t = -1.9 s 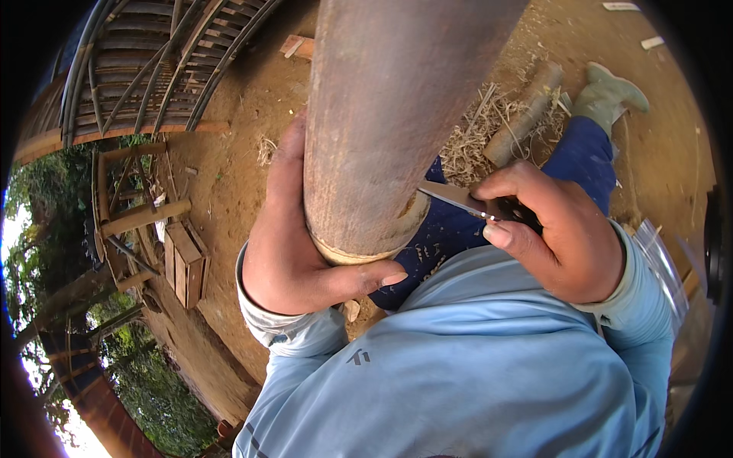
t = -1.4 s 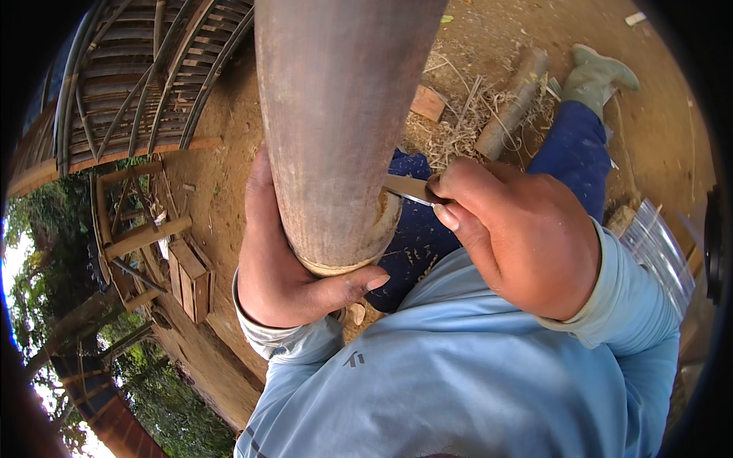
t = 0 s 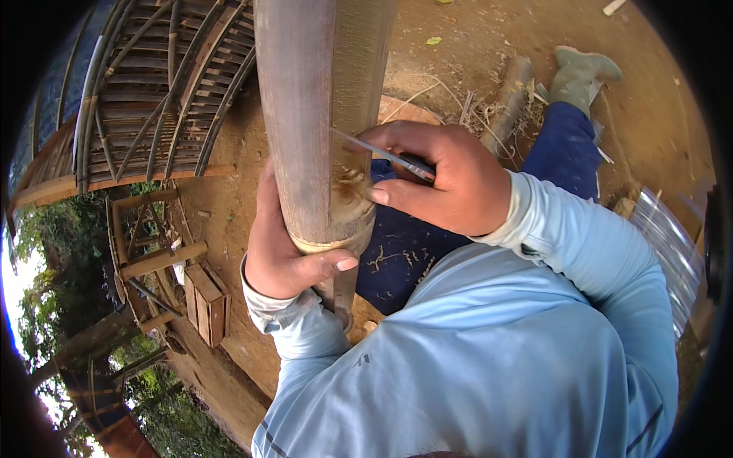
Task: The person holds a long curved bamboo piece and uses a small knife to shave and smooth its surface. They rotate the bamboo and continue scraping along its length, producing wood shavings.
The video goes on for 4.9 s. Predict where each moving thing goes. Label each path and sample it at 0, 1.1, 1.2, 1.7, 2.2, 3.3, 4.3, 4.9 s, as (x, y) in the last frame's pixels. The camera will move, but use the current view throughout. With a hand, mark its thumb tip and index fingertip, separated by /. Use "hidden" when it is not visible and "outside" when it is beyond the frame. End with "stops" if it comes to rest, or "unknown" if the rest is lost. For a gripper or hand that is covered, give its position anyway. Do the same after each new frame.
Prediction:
long brown bamboo pole: (323, 114) (333, 119) (339, 121) (333, 128) (340, 126) (328, 112) (330, 113) (340, 99)
small black-handled knife: (401, 161) (468, 136) (472, 149) (415, 187) (406, 178) (394, 151) (492, 103) outside
left hand: (359, 264)/(293, 147) (362, 261)/(301, 135) (371, 268)/(300, 136) (383, 260)/(290, 145) (383, 251)/(284, 138) (361, 254)/(299, 137) (342, 259)/(304, 139) (346, 266)/(297, 142)
right hand: (380, 190)/(370, 156) (428, 164)/(424, 155) (453, 167)/(439, 152) (427, 197)/(433, 189) (421, 190)/(435, 190) (365, 177)/(370, 155) (490, 107)/(485, 117) outside

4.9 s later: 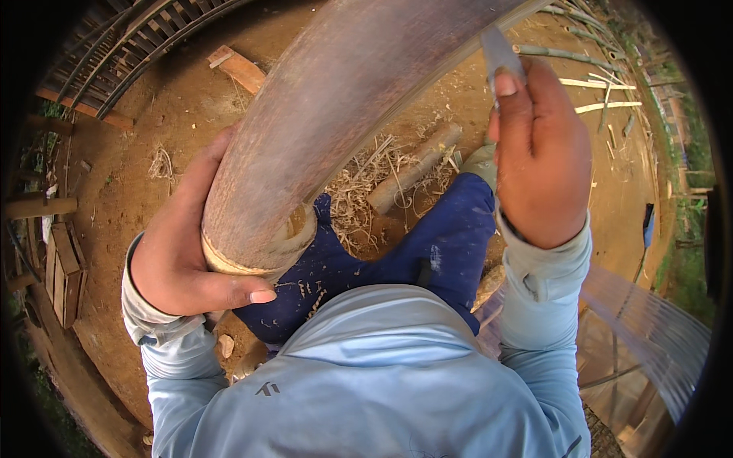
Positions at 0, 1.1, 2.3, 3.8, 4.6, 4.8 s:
long brown bamboo pole: (326, 109) (321, 119) (318, 122) hidden (299, 139) (302, 138)
small black-handled knife: (506, 71) (477, 65) (457, 79) (449, 102) (440, 88) (394, 140)
right hand: (504, 75)/(499, 80) (483, 77)/(494, 86) (459, 89)/(470, 98) (427, 126)/(438, 127) (414, 121)/(432, 117) (390, 150)/(404, 151)

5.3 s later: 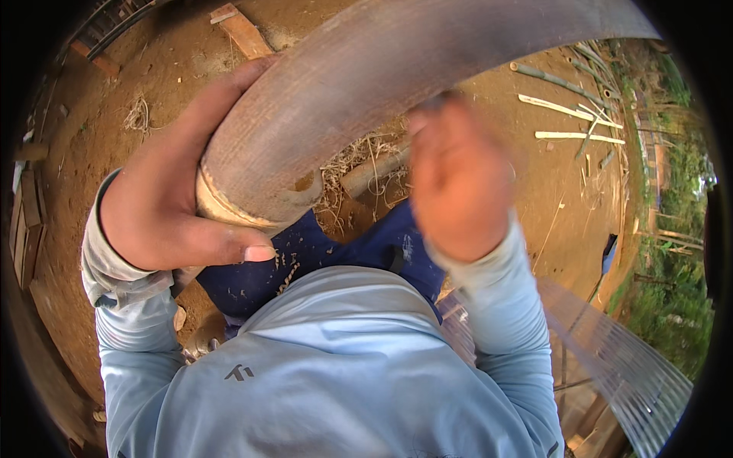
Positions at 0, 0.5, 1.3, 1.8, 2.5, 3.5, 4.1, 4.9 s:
long brown bamboo pole: (324, 94) (325, 95) (326, 98) (321, 103) (311, 103) (318, 85) (323, 77) (319, 88)
small black-handled knife: (431, 103) (375, 134) (359, 157) (350, 163) (396, 160) (379, 182) (383, 175) (370, 171)
right hand: (403, 128)/(408, 132) (383, 148)/(387, 146) (353, 167)/(366, 159) (348, 174)/(363, 166) (386, 175)/(391, 180) (324, 183)/(322, 125) (328, 178)/(325, 122) (320, 185)/(320, 178)

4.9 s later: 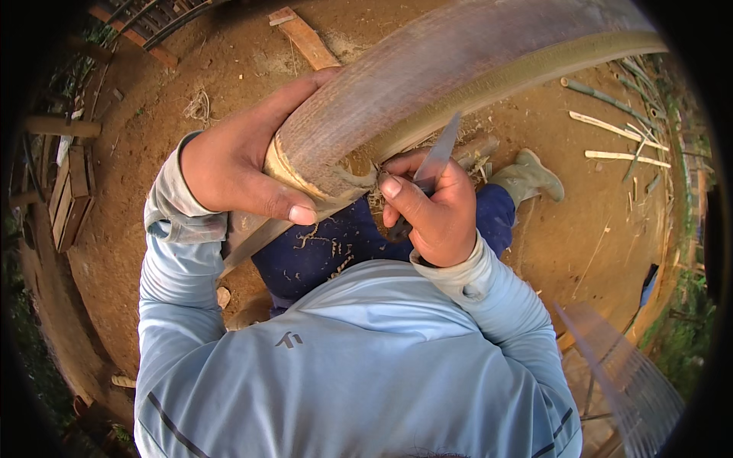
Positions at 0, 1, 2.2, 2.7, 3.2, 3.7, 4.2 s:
long brown bamboo pole: (389, 97) (391, 101) (389, 102) (384, 104) (380, 108) (372, 112) (377, 113)
small black-handled knife: (428, 174) (432, 170) (420, 183) (411, 179) (390, 167) (430, 190) (380, 176)
left hand: (312, 224)/(348, 80) (322, 237)/(353, 83) (315, 235)/(343, 84) (314, 236)/(343, 84) (314, 240)/(340, 86) (303, 242)/(338, 93) (304, 248)/(334, 92)
right hand: (384, 181)/(384, 176) (397, 189)/(392, 185) (416, 193)/(416, 191) (413, 189)/(418, 186) (400, 180)/(402, 174) (422, 201)/(428, 209) (389, 186)/(393, 181)

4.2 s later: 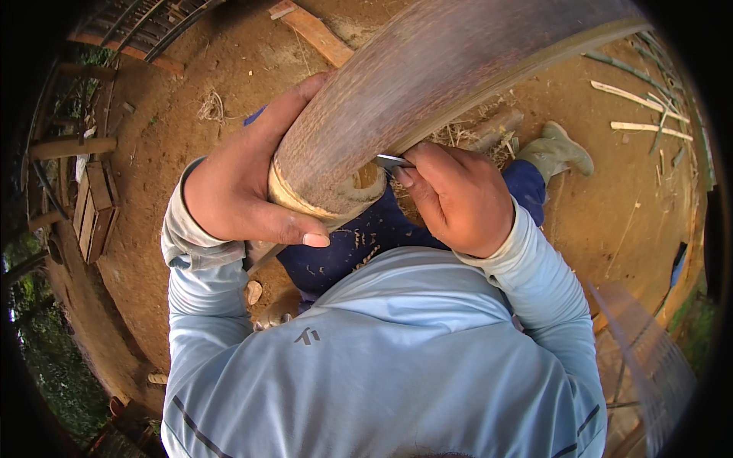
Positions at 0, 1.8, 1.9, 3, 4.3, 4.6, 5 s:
long brown bamboo pole: (384, 97) (396, 95) (397, 95) (392, 106) (374, 114) stops
small black-handled knife: (396, 163) (416, 182) (416, 188) (425, 171) (421, 179) (395, 169) (418, 172)
left hand: (319, 248)/(335, 79) (334, 271)/(337, 89) (338, 271)/(336, 90) (334, 267)/(325, 92) (322, 269)/(323, 98) stops
right hand: (407, 173)/(411, 167) (384, 171)/(384, 176) (384, 170)/(384, 176) (421, 184)/(427, 189) (417, 192)/(436, 188) (391, 181)/(401, 171) (392, 181)/(393, 169)

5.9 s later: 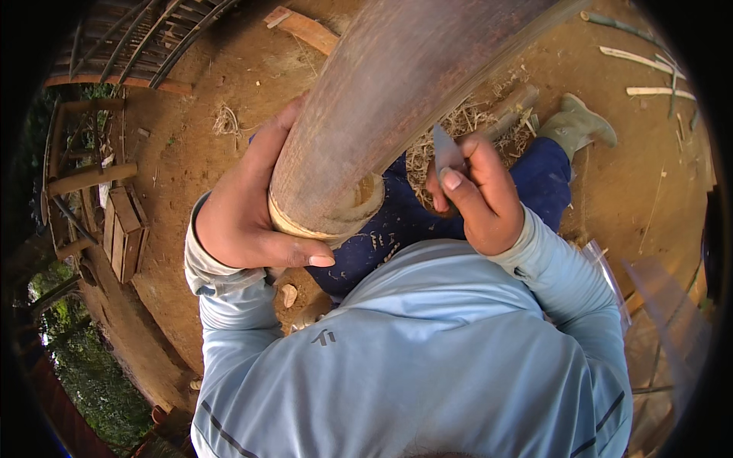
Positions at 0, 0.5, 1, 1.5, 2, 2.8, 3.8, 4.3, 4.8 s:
long brown bamboo pole: (369, 105) (380, 94) (388, 90) (381, 93) (382, 100) (384, 97) (385, 98) (381, 99) (377, 101)
small black-handled knife: (449, 160) (559, 64) (569, 54) (580, 37) (531, 73) (582, 39) (525, 70) (478, 112) (566, 29)
left hand: (327, 270)/(321, 104) (322, 266)/(313, 103) (321, 276)/(313, 104) (316, 279)/(314, 108) (313, 290)/(315, 110) (310, 278)/(311, 111) (314, 276)/(308, 111) (313, 277)/(310, 110) (305, 270)/(317, 109)
right hand: (445, 173)/(443, 164) (558, 76)/(549, 72) (570, 61)/(566, 64) (564, 62)/(558, 64) (539, 74)/(536, 76) (565, 56)/(561, 65) (534, 85)/(534, 75) (501, 111)/(509, 113) (536, 82)/(530, 74)

